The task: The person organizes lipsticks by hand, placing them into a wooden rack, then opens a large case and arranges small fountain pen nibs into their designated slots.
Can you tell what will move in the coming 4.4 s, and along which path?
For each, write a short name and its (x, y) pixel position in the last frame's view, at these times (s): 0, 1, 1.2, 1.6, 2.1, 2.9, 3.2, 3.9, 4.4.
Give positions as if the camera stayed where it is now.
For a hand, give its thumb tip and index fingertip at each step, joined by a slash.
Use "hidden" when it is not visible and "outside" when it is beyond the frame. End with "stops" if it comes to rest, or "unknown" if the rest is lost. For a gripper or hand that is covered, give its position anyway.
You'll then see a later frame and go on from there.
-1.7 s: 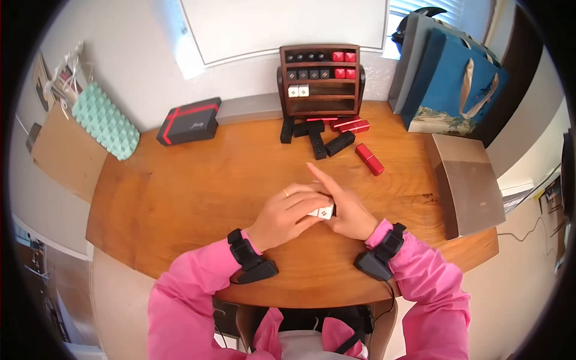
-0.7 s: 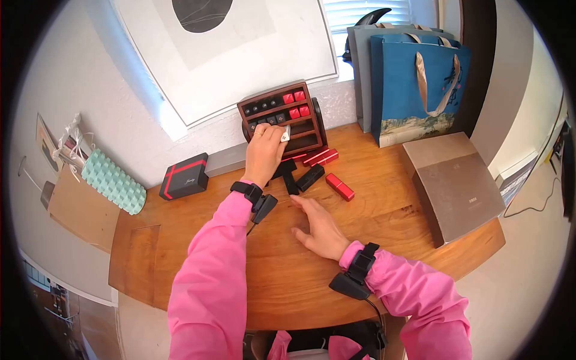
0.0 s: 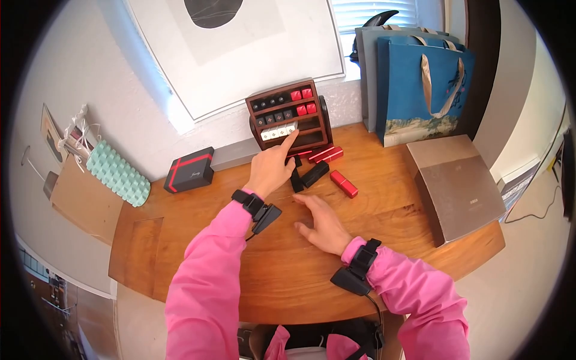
red square lipstick: hidden hidden hidden hidden hidden (265, 199) (269, 203) (268, 197) (272, 209)
red square lipstick: (344, 184) (344, 184) (344, 184) (344, 184) (344, 184) (344, 184) (344, 184) (294, 214) (293, 207)
red square lipstick: hidden hidden hidden hidden hidden (332, 198) (344, 192) (284, 207) (283, 198)
red square lipstick: hidden hidden hidden hidden hidden (294, 192) (288, 201) (279, 198) (275, 193)
black square lipstick: (315, 174) (315, 174) (324, 166) (282, 186) (277, 180) stops
black square lipstick: (296, 180) (296, 180) (290, 177) (268, 182) (265, 178) stops
left hand: (291, 159)/(295, 131) (273, 208)/(278, 206) (272, 206)/(277, 203) (266, 202)/(269, 202) (268, 206)/(271, 204) (264, 201)/(268, 194) (265, 207)/(268, 195) (267, 206)/(267, 189) (269, 213)/(269, 189)
right hand: (298, 225)/(298, 196) (286, 183)/(294, 157) (273, 190)/(284, 160) (273, 169)/(275, 161) (307, 178)/(309, 158) (267, 229)/(266, 203) (329, 203)/(340, 164) (282, 223)/(283, 189) (277, 219)/(281, 189)

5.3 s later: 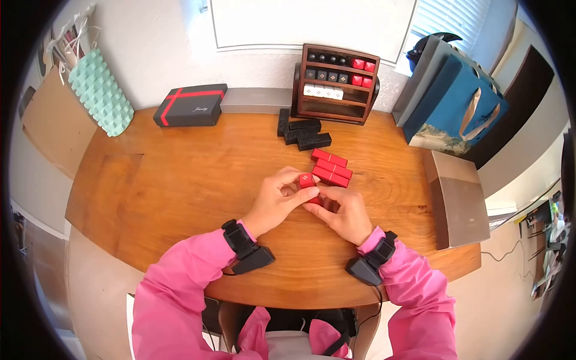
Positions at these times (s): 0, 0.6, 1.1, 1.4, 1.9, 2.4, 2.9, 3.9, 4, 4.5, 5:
red square lipstick: (310, 188) (321, 196) (322, 205) (322, 205) (323, 206) (323, 208) (317, 195) (313, 195) (312, 193) (318, 194) (337, 191)
left hand: (312, 190)/(315, 180) (320, 207)/(314, 184) (321, 213)/(323, 198) (320, 212)/(321, 198) (320, 215)/(324, 199) (321, 216)/(326, 201) (312, 190)/(301, 189) (289, 166)/(299, 165) (298, 170)/(306, 172) (305, 180)/(319, 169) (310, 187)/(320, 166)
right hand: (309, 208)/(312, 188) (316, 208)/(317, 192) (311, 212)/(314, 189) (313, 211)/(312, 191) (313, 214)/(313, 192) (313, 215)/(306, 203) (314, 204)/(311, 184) (307, 208)/(310, 191) (307, 208)/(309, 191) (309, 206)/(312, 190) (319, 205)/(323, 190)

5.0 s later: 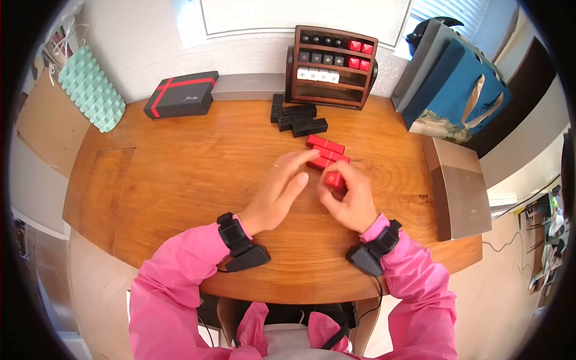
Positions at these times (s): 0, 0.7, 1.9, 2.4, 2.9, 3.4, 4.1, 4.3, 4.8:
red square lipstick: (334, 180) (333, 187) (331, 188) (332, 189) (333, 196) stops
red square lipstick: (323, 164) (308, 182) (305, 174) (311, 177) (310, 187) (309, 191) (314, 197) (310, 189) (310, 186)
left hand: (305, 177)/(315, 154) (304, 192)/(311, 169) (310, 184)/(307, 163) (308, 183)/(306, 167) (315, 194)/(308, 186) (317, 196)/(308, 186) (317, 203)/(322, 188) (314, 195)/(316, 180) (302, 169)/(289, 180)

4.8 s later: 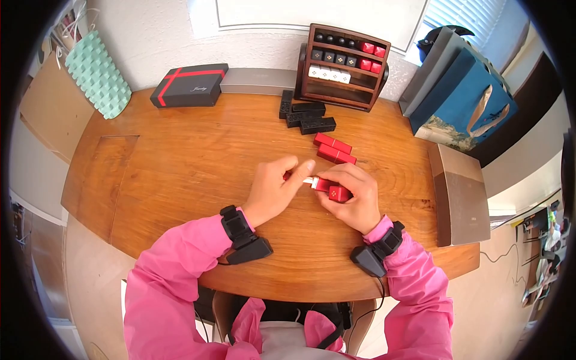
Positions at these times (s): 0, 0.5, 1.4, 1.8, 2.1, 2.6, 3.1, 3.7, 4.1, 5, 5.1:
red square lipstick: (338, 193) (342, 187) (342, 187) (344, 188) (344, 189) (340, 191) (357, 170) (347, 182) (335, 191) (349, 103) (355, 103)
red square lipstick: (318, 184) (322, 178) (314, 174) (315, 173) (318, 176) (327, 184) (348, 169) (333, 180) (319, 188) (340, 97) (347, 96)
left hand: (309, 166)/(296, 177) (315, 169)/(304, 174) (301, 154)/(312, 148) (310, 167)/(317, 156) (309, 171)/(312, 162) (327, 190)/(333, 160) (310, 170)/(315, 154) (321, 189)/(326, 155) (326, 205)/(334, 175) (329, 119)/(345, 107) (336, 115)/(351, 105)
right hand: (321, 192)/(323, 175) (324, 187)/(327, 172) (316, 191)/(322, 180) (320, 187)/(327, 172) (322, 187)/(329, 171) (321, 193)/(326, 180) (345, 170)/(351, 161) (331, 187)/(335, 171) (319, 202)/(319, 156) (337, 171)/(362, 131) (340, 170)/(362, 132)

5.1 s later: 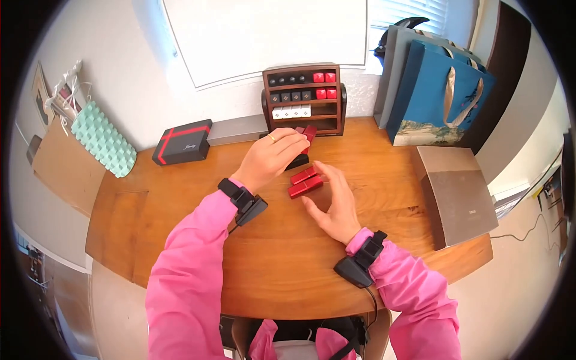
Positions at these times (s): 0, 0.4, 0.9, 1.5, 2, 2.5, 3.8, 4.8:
red square lipstick: (309, 136) (300, 129) (290, 131) (300, 129) (291, 128) stops
red square lipstick: (300, 132) (292, 124) (291, 126) (290, 129) (283, 129) stops
red square lipstick: (306, 185) (306, 185) (306, 185) (306, 185) (306, 185) (306, 185) (304, 187) (301, 204)
left hand: (295, 151)/(304, 140) (292, 147)/(301, 137) (281, 142)/(288, 127) (276, 150)/(282, 135) (304, 147)/(308, 124) (300, 145)/(299, 131) (286, 155)/(291, 141) (293, 216)/(289, 198)
right hand: (308, 199)/(318, 162) (310, 198)/(317, 165) (311, 199)/(315, 167) (311, 200)/(315, 169) (313, 198)/(317, 170) (314, 198)/(315, 173) (317, 195)/(317, 179) (297, 216)/(294, 199)

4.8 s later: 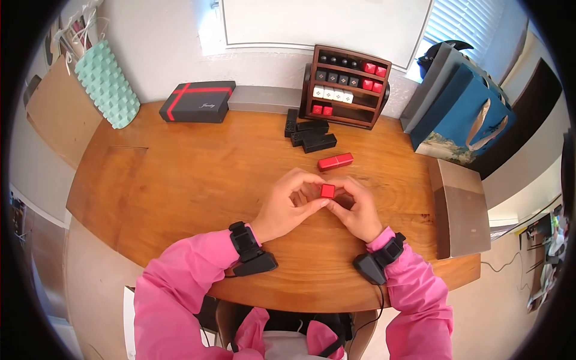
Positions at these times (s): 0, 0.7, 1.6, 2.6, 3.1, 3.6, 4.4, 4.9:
red square lipstick: (328, 191) (337, 189) (322, 198) (323, 209) (326, 214) (327, 216) (324, 206) (327, 198)
left hand: (324, 202)/(323, 183) (321, 192)/(325, 176) (301, 170)/(303, 157) (329, 216)/(325, 203) (327, 220)/(332, 205) (327, 224)/(333, 209) (326, 208)/(308, 202) (313, 187)/(307, 183)
right hand: (325, 203)/(325, 185) (322, 196)/(329, 183) (317, 208)/(321, 197) (318, 216)/(318, 199) (322, 217)/(312, 195) (323, 216)/(309, 193) (319, 215)/(320, 199) (320, 207)/(328, 195)

